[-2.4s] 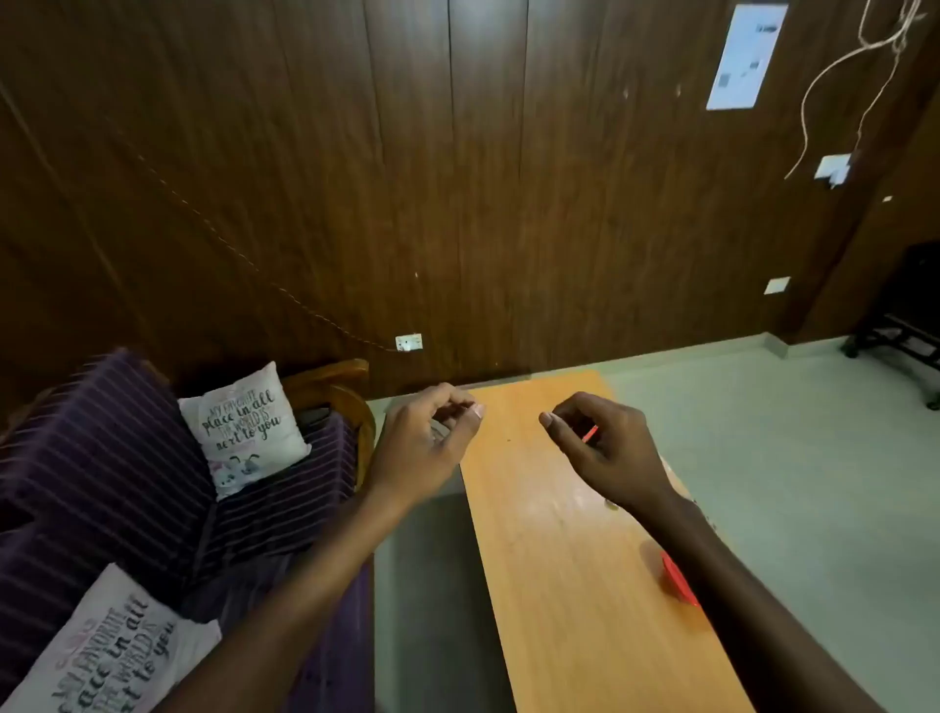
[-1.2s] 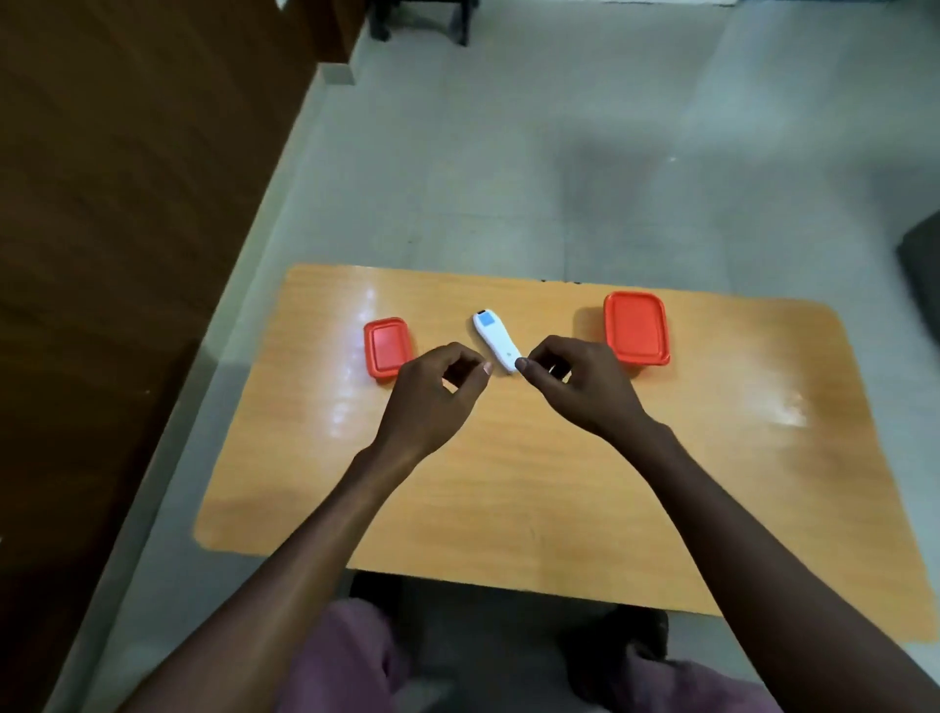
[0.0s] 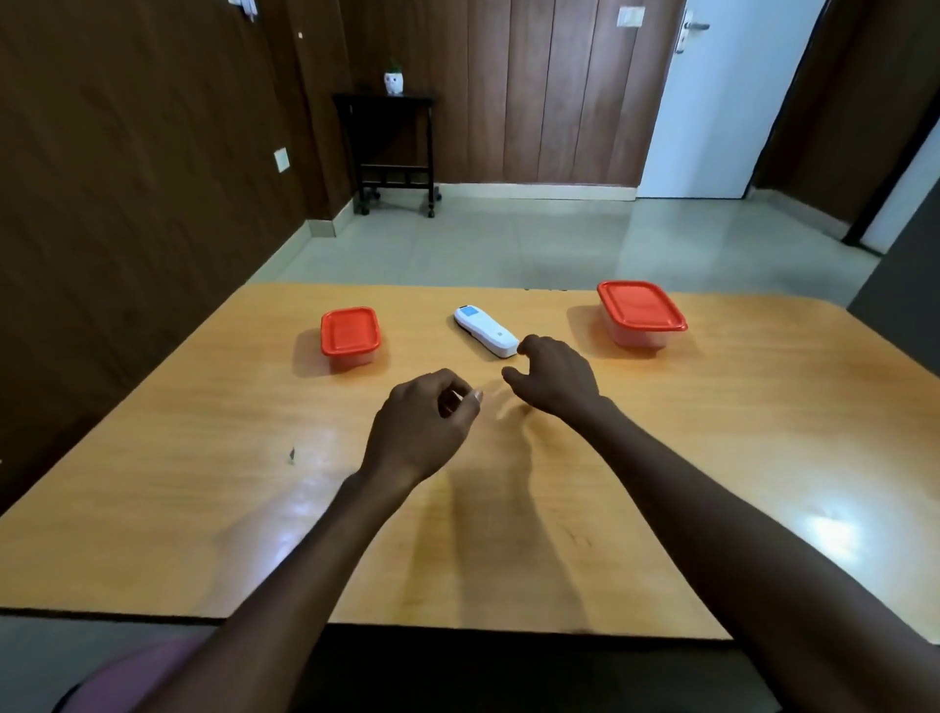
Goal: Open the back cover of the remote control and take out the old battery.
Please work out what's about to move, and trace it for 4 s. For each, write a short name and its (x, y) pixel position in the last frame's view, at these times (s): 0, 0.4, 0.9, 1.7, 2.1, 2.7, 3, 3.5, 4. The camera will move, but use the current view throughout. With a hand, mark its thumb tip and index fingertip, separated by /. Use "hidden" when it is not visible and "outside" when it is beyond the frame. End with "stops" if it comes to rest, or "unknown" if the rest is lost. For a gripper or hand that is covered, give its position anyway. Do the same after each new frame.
white remote control: (486, 331) (480, 328) (524, 399) (539, 395) (544, 395) (535, 383) (537, 391) (526, 377) (498, 382)
white battery cover: (499, 343) (515, 380) (539, 438) (546, 439) (550, 438) (543, 428) (546, 440) (553, 419) (577, 424)
left hand: (478, 392)/(472, 402) (474, 375)/(469, 388) (525, 409)/(530, 397) (541, 409)/(525, 370) (544, 406)/(532, 369) (537, 393)/(525, 365) (542, 403)/(523, 367) (542, 395)/(522, 367) (511, 385)/(487, 359)
right hand: (507, 370)/(522, 355) (491, 350)/(510, 345) (534, 418)/(549, 416) (547, 405)/(544, 373) (556, 405)/(549, 377) (551, 393)/(547, 371) (551, 405)/(545, 370) (531, 423)/(559, 370) (562, 431)/(580, 396)

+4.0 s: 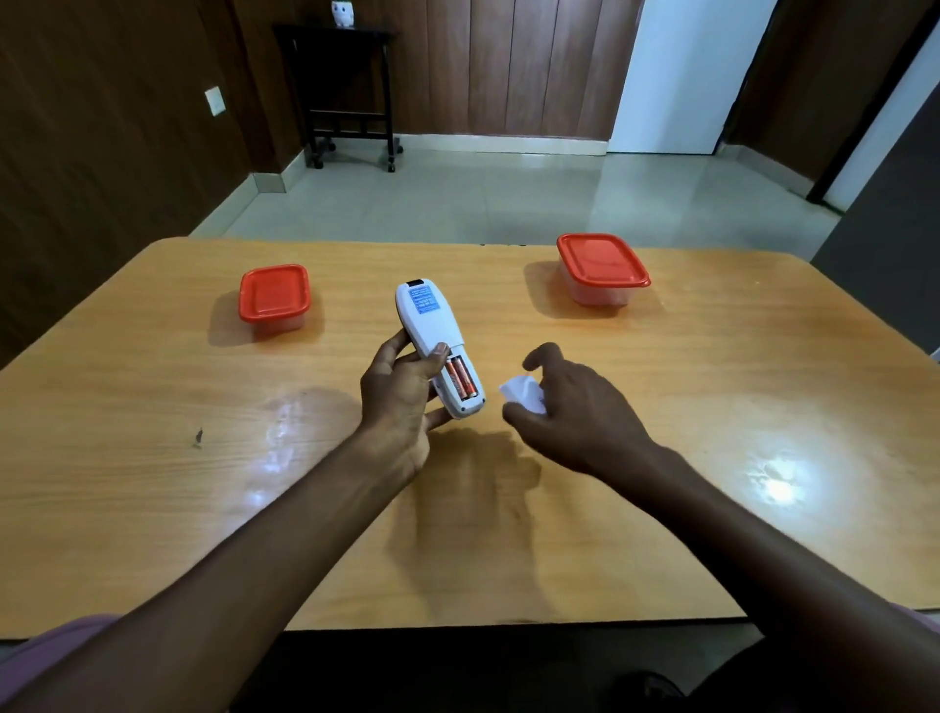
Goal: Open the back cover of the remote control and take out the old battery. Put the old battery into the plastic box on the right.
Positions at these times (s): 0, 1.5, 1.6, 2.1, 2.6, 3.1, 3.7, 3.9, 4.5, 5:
white remote control: (441, 347) (472, 358) (471, 362) (457, 356) (454, 359) (462, 358) (460, 395) (457, 399) (463, 426) (463, 426)
white battery cover: (523, 393) (580, 397) stops
red battery: (455, 379) (480, 392) (481, 393) (490, 380) hidden hidden hidden hidden (549, 396) (549, 396)
red battery: (466, 376) hidden hidden (475, 394) (470, 396) (486, 393) (521, 398) (523, 400) (529, 408) (529, 408)
large clear plastic box: (598, 290) (598, 290) (598, 290) (598, 290) (598, 290) (598, 290) (598, 290) (598, 290) (595, 283) (514, 316)
large red lid: (602, 259) (602, 259) (602, 259) (602, 259) (602, 259) (602, 259) (602, 259) (602, 259) (603, 255) (526, 283)
left hand: (450, 349)/(423, 320) (474, 357)/(461, 333) (475, 359)/(461, 336) (460, 352)/(445, 330) (459, 353)/(441, 332) (472, 358)/(450, 339) (463, 385)/(447, 380) (446, 377)/(437, 392) (422, 391)/(422, 365) (424, 352)/(430, 341)
right hand: (507, 401)/(529, 360) (477, 408)/(480, 380) (475, 409)/(483, 382) (490, 380)/(500, 365) (499, 388)/(505, 396) (482, 402)/(489, 383) (534, 393)/(539, 403) (528, 388)/(539, 398) (596, 293)/(586, 279) (542, 344)/(518, 318)

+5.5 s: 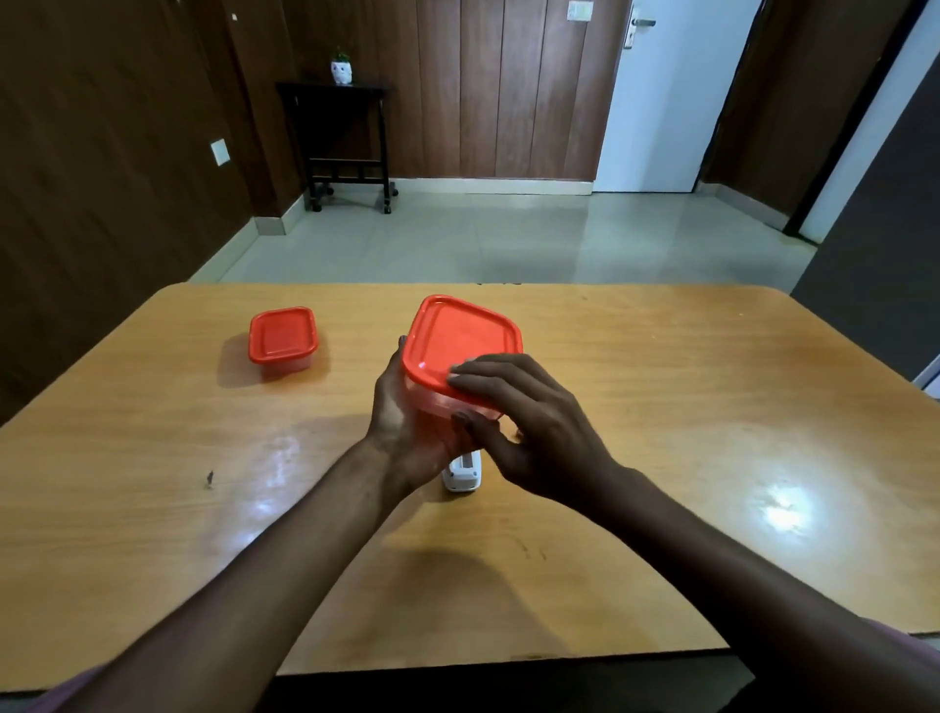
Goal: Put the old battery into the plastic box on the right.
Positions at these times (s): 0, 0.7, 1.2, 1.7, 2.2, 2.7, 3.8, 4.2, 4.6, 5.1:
red battery: (550, 429) (550, 429) (550, 429) (550, 429) (550, 429) (550, 429) hidden hidden (588, 417) (644, 490)
red battery: (530, 441) (530, 441) (530, 441) (530, 441) (530, 441) (530, 441) (528, 464) (528, 463) (547, 413) (588, 513)
large clear plastic box: (452, 397) (444, 395) (437, 366) (448, 368) (527, 391) (641, 492) (624, 508) stops
large red lid: (461, 350) (455, 343) (516, 293) (536, 359) stops
left hand: (419, 337)/(491, 363) (422, 343)/(482, 365) (407, 338)/(440, 345) (422, 346)/(462, 353) (488, 375)/(511, 384) (578, 503)/(577, 472) (522, 449)/(523, 444) (532, 448)/(527, 441) (557, 414)/(553, 414) (597, 471)/(601, 446)
right hand: (469, 407)/(462, 375) (494, 381)/(489, 359) (577, 332)/(553, 297) (577, 385)/(573, 385) (574, 382)/(563, 372) (670, 438)/(665, 441) (550, 420)/(538, 407) (550, 421)/(552, 412) (580, 401)/(576, 393) (633, 471)/(624, 455)

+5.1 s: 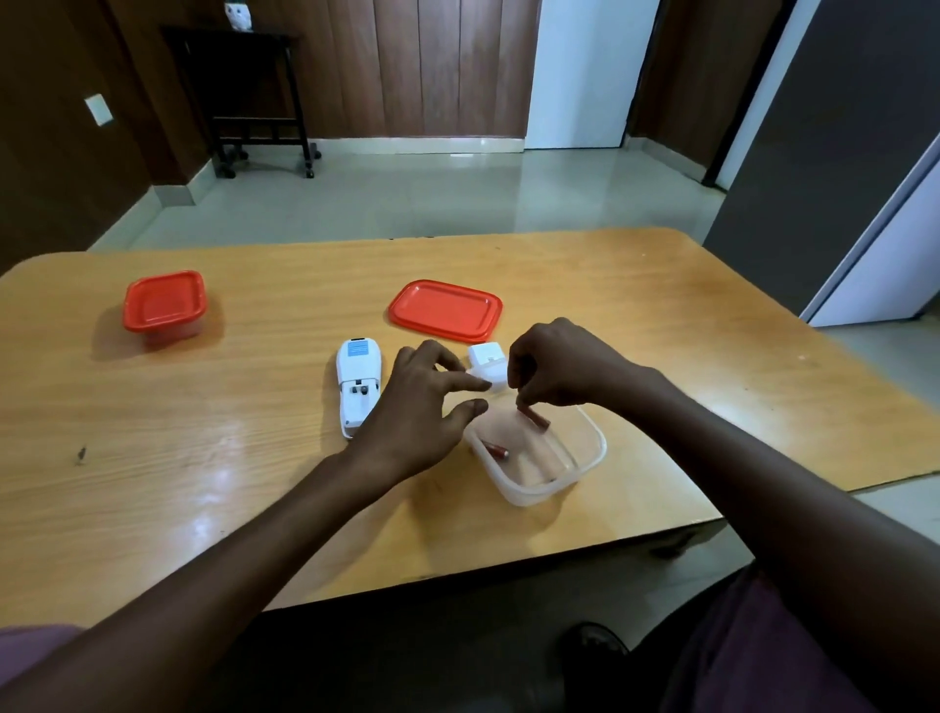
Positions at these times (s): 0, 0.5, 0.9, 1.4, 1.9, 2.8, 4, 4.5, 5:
large clear plastic box: (535, 442) (530, 430) (521, 426) (521, 427) (519, 426) (523, 469) (522, 485) (518, 490) (517, 505)
large red lid: (445, 310) (446, 309) (445, 309) (461, 289) (445, 264) (518, 409) (519, 427) (517, 435) (519, 451)
left hand: (485, 403)/(491, 379) (459, 398)/(454, 391) (447, 392)/(443, 387) (447, 394)/(443, 389) (427, 349)/(428, 346) (473, 413)/(438, 377) (469, 426)/(468, 387) (465, 427)/(466, 393) (471, 427)/(475, 400)
right hand: (525, 401)/(516, 387) (501, 329)/(493, 317) (507, 337)/(486, 334) (504, 305)/(500, 304) (531, 256)/(527, 262) (551, 377)/(547, 372) (515, 334)/(539, 372) (489, 338)/(525, 374) (465, 352)/(500, 386)

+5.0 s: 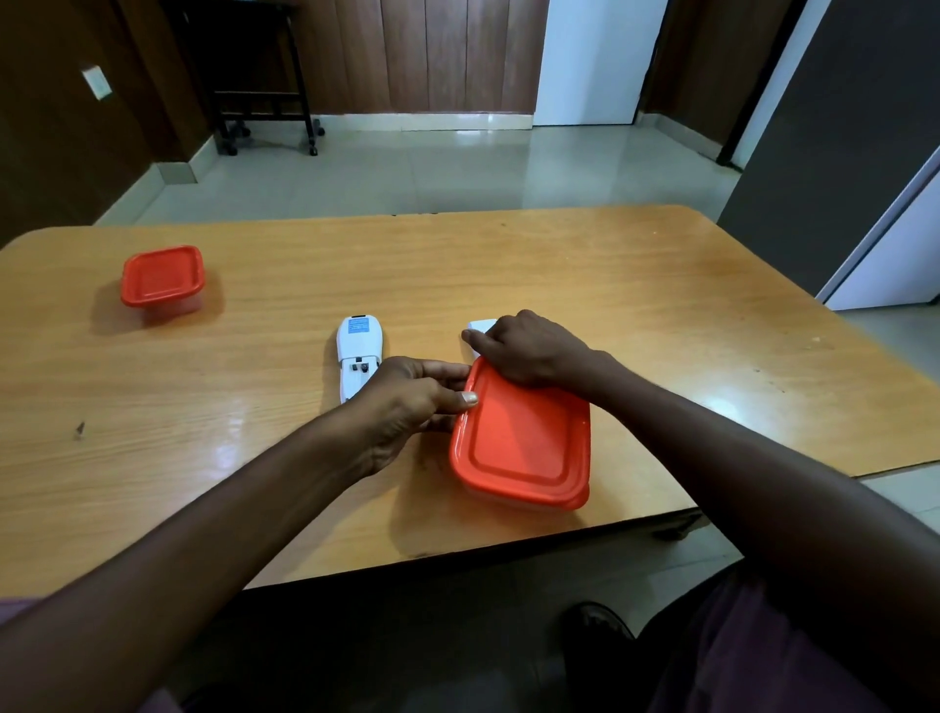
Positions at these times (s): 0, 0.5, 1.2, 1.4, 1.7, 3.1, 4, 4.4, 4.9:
large clear plastic box: (520, 485) (504, 475) (502, 465) (509, 486) (507, 486) (500, 512) (638, 354) (668, 242) (678, 209)
large red lid: (523, 431) (511, 418) (509, 416) (520, 436) (516, 435) (502, 463) (655, 306) (686, 213) (693, 187)
left hand: (474, 406)/(479, 378) (465, 393)/(460, 374) (447, 381)/(445, 366) (460, 383)/(461, 368) (462, 379)/(455, 375) (470, 406)/(463, 395) (592, 322)/(590, 329) (610, 307)/(593, 283) (621, 298)/(604, 276)
right hand: (468, 329)/(505, 365) (467, 332)/(495, 343) (489, 330)/(544, 364) (477, 329)/(512, 375) (488, 331)/(491, 330) (426, 348)/(466, 381) (661, 355)/(643, 350) (685, 248)/(674, 249) (695, 223)/(686, 214)

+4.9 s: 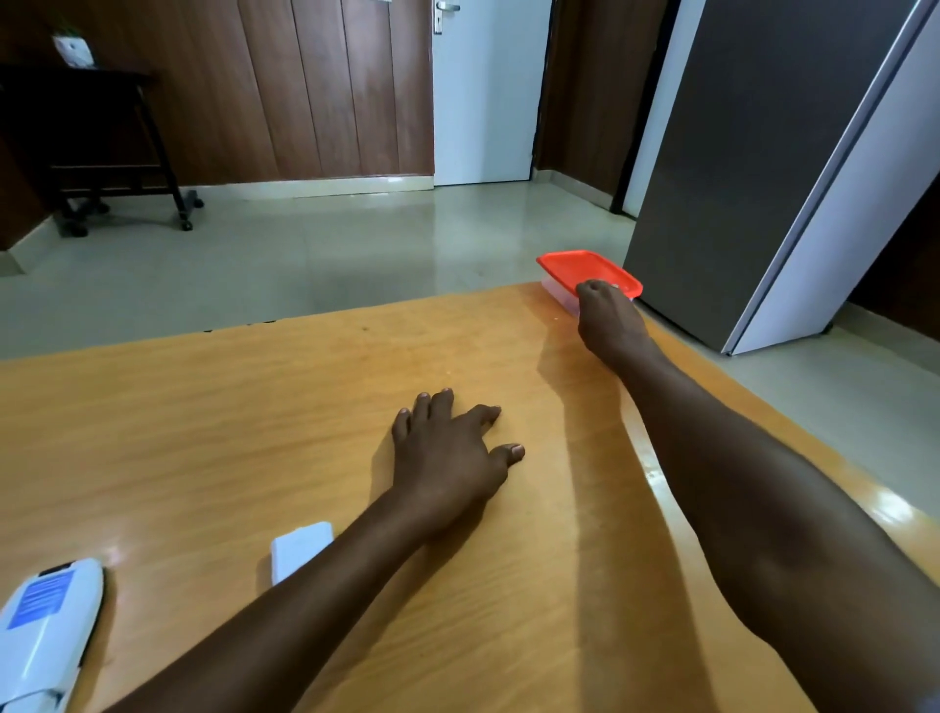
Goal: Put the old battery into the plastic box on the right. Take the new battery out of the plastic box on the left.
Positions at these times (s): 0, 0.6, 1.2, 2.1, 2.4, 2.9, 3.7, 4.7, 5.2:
large clear plastic box: (576, 297) (586, 317) stops
small clear plastic box: outside outside outside outside outside outside outside (237, 693) outside
small red lid: outside outside outside outside outside outside (213, 553) (336, 537) (336, 537)
left hand: (519, 437)/(496, 398) (166, 528)/(161, 499) outside outside outside outside outside outside outside
right hand: (599, 308)/(588, 296) (268, 470)/(270, 431) outside outside outside outside (332, 478)/(291, 420) (341, 633)/(298, 596) (367, 669)/(342, 632)

